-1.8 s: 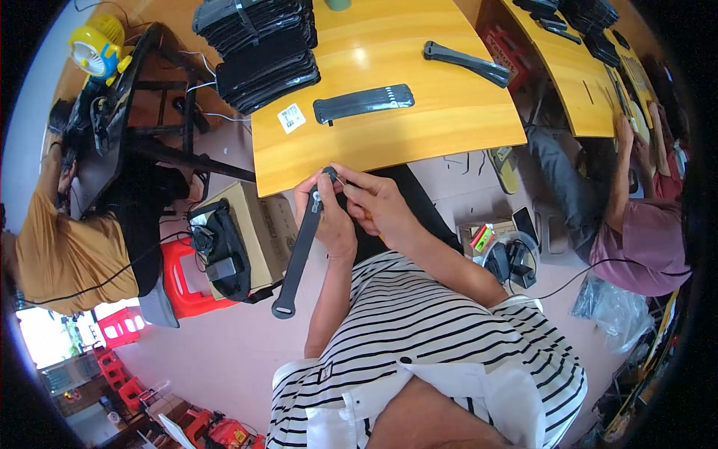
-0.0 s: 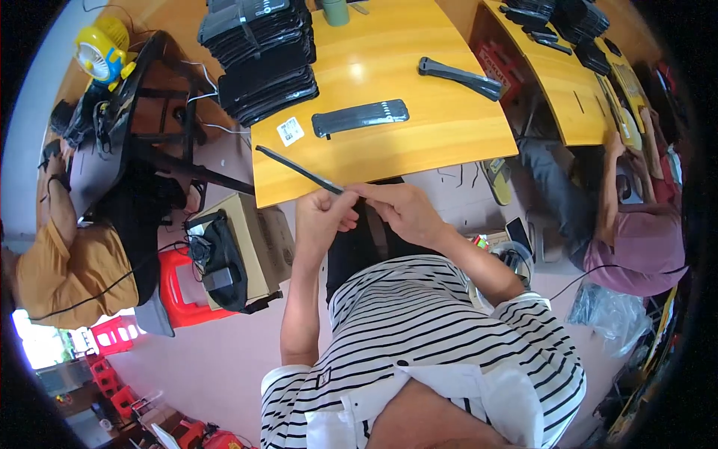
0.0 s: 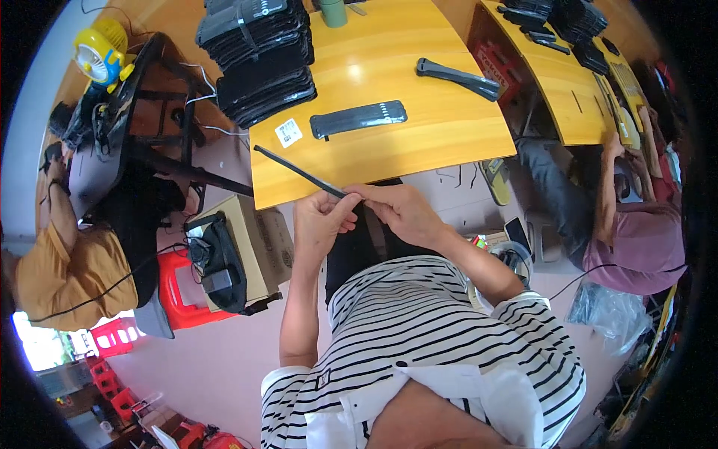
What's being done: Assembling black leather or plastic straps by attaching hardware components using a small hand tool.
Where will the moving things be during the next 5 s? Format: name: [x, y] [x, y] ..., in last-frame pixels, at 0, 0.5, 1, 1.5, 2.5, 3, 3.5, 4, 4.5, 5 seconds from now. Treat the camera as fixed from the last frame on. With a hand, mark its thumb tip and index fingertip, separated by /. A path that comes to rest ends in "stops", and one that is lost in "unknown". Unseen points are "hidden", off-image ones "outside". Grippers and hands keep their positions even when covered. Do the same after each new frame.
stack of black straps with white logo: [302, 172] [327, 166] [327, 181] [358, 186] [372, 182] [374, 209] [283, 186] [280, 167] stops
black strap with white logo: hidden hidden hidden hidden hidden [458, 90] [456, 120] [422, 94] [404, 182] [392, 195]
small orange-handled awl: hidden hidden [398, 239] [381, 218] [458, 112] [479, 81] [510, 132] [504, 148] [473, 160] [436, 162]
left hand: [347, 192]/[352, 202] [359, 218]/[359, 223] [343, 230]/[345, 246] [350, 228]/[346, 252] [366, 216]/[373, 239] [332, 262]/[330, 287] [294, 214]/[310, 221] [261, 220]/[293, 211] [230, 198]/[262, 172] [389, 218]/[391, 207]
right hand: [375, 200]/[351, 183] [381, 222]/[357, 208] [377, 236]/[350, 228] [363, 237]/[372, 223] [374, 217]/[383, 221] [490, 41]/[498, 56] [503, 96]/[511, 117] [488, 97]/[475, 92] [442, 136]/[435, 133] [424, 178]/[414, 167]

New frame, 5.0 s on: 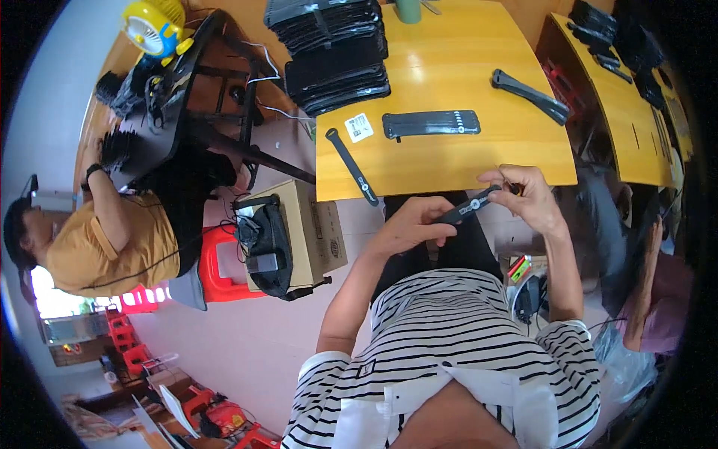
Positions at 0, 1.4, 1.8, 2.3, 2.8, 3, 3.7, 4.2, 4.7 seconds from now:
black strap with white logo: [460, 211] [432, 135] [432, 136] [432, 136] [431, 137] [431, 137] [432, 137] stops
small orange-handled awl: [507, 185] [491, 130] [491, 129] [490, 129] [489, 129] [489, 129] [488, 129] [487, 127] [487, 103]
left hand: [454, 233]/[456, 222] [391, 136]/[387, 140] [391, 135]/[386, 139] [391, 135]/[384, 139] [389, 135]/[384, 139] [390, 135]/[384, 140] [389, 135]/[382, 140] [388, 134]/[377, 137] [392, 115]/[383, 109]
right hand: [494, 200]/[485, 187] [475, 133]/[478, 134] [476, 133]/[479, 135] [476, 134]/[479, 134] [475, 133]/[478, 134] [475, 133]/[479, 134] [475, 133]/[479, 135] [479, 128]/[481, 132] [483, 105]/[485, 108]

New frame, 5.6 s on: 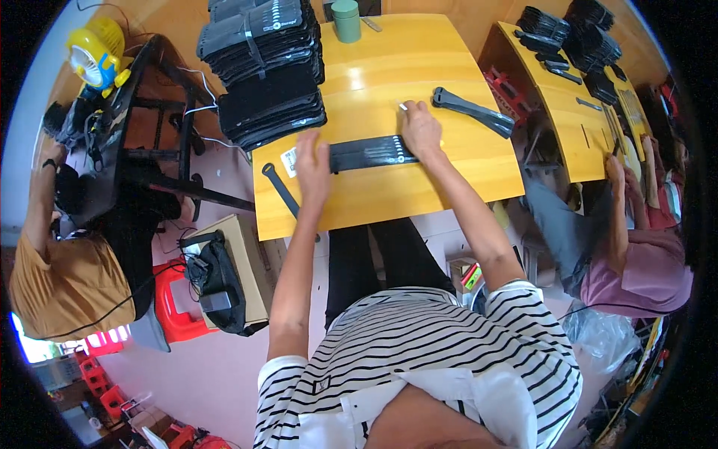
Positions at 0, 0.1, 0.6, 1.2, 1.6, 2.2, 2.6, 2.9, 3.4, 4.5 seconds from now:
stack of black straps with white logo: [285, 194] [285, 194] [288, 218] [303, 264] [262, 282] [250, 293] [249, 299] [253, 318] [275, 308] [288, 309]
small orange-handled awl: [404, 109] [421, 120] [386, 232] [384, 263] [348, 250] [335, 253] [332, 251] [334, 249] hidden hidden
left hand: [324, 146]/[316, 134] [286, 175]/[285, 177] [302, 220]/[285, 220] [330, 236]/[338, 229] [289, 236]/[298, 226] [293, 238]/[290, 228] [294, 239]/[288, 229] [302, 242]/[295, 232] [305, 235]/[301, 231] [318, 222]/[314, 222]
right hand: [403, 114]/[409, 113] [422, 124]/[425, 121] [388, 231]/[387, 227] [353, 238]/[353, 232] [355, 253]/[340, 239] [339, 258]/[322, 237] [337, 256]/[318, 234] [338, 257]/[321, 232] [349, 248]/[333, 225] [348, 225]/[333, 203]

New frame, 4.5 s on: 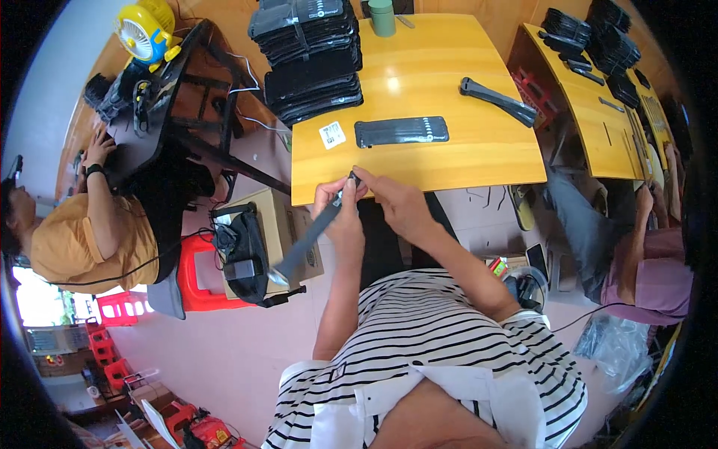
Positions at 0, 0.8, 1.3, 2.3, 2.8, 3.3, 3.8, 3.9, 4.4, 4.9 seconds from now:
stack of black straps with white logo: [314, 230] [322, 231] [310, 227] [305, 200] [310, 179] [308, 158] [338, 162] [357, 166] [382, 172] [393, 198]
small orange-handled awl: hidden [367, 193] hidden hidden hidden [380, 197] [412, 211] [411, 212] [393, 208] [402, 221]
left hand: [350, 181]/[346, 181] [357, 175]/[353, 167] [354, 179]/[352, 174] [358, 187]/[356, 185] [350, 179]/[355, 181] [365, 198]/[356, 210] [366, 203]/[357, 217] [363, 203]/[355, 219] [358, 204]/[354, 223] [388, 221]/[383, 239]
right hand: [378, 186]/[365, 164] [378, 192]/[367, 164] [388, 189]/[366, 162] [394, 186]/[367, 176] [388, 193]/[367, 181] [379, 200]/[362, 192] [388, 203]/[370, 197] [387, 205]/[370, 201] [395, 217]/[374, 207] [398, 230]/[406, 236]

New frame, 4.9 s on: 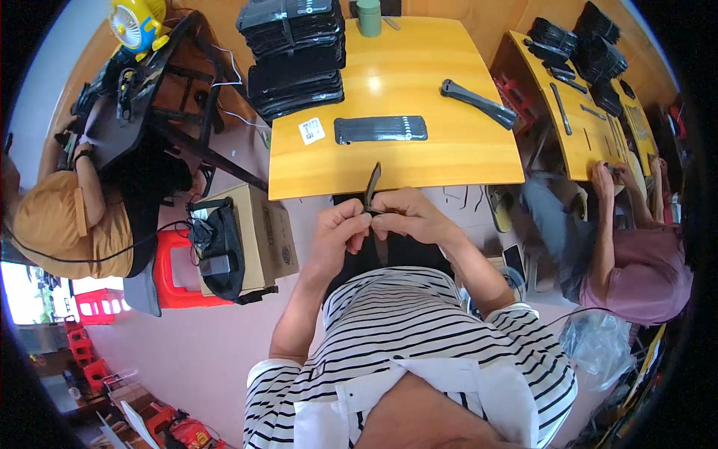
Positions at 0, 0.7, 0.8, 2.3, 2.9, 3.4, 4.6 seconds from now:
stack of black straps with white logo: [371, 189] [257, 187] [257, 181] [292, 161] stops
black strap with white logo: hidden [515, 153] [501, 154] [383, 197] [380, 142] stops
small orange-handled awl: [379, 213] [536, 175] [533, 175] [460, 211] [438, 138] stops
left hand: [366, 213]/[360, 231] [235, 235]/[238, 247] [241, 229]/[244, 240] [352, 191]/[357, 188] [340, 138]/[339, 141] stops
right hand: [375, 222]/[383, 228] [551, 129]/[554, 144] [542, 134]/[544, 147] [433, 194]/[433, 194] [424, 143]/[426, 148] [424, 139]/[426, 143] [426, 138]/[427, 142]

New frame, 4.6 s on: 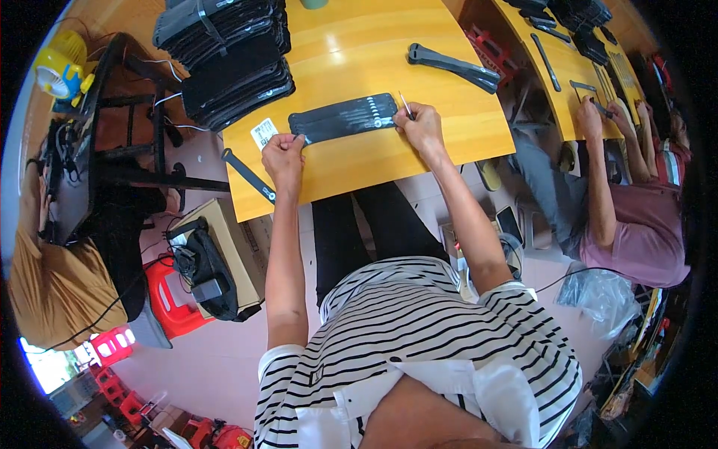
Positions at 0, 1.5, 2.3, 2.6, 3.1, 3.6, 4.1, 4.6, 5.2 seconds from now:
stack of black straps with white logo: [250, 177] [250, 177] [250, 177] [252, 182] [256, 201] [233, 209] [237, 210] [232, 213] [249, 219]
small orange-handled awl: [407, 110] [395, 92] [317, 199] [317, 199] [346, 215] [310, 222] stops
left hand: [301, 135]/[295, 140] [329, 128]/[302, 103] [228, 227]/[233, 218] [266, 223]/[280, 217] [276, 208]/[284, 197] [269, 210]/[270, 200] [270, 210]/[267, 199] [271, 210]/[267, 201] [279, 211]/[280, 199]
right hand: [397, 116]/[398, 119] [375, 82]/[381, 79] [300, 212]/[284, 194] [302, 210]/[286, 200] [331, 200]/[315, 201] [319, 221]/[292, 206] [320, 223]/[294, 206] [319, 220]/[291, 203] [323, 216]/[299, 198]

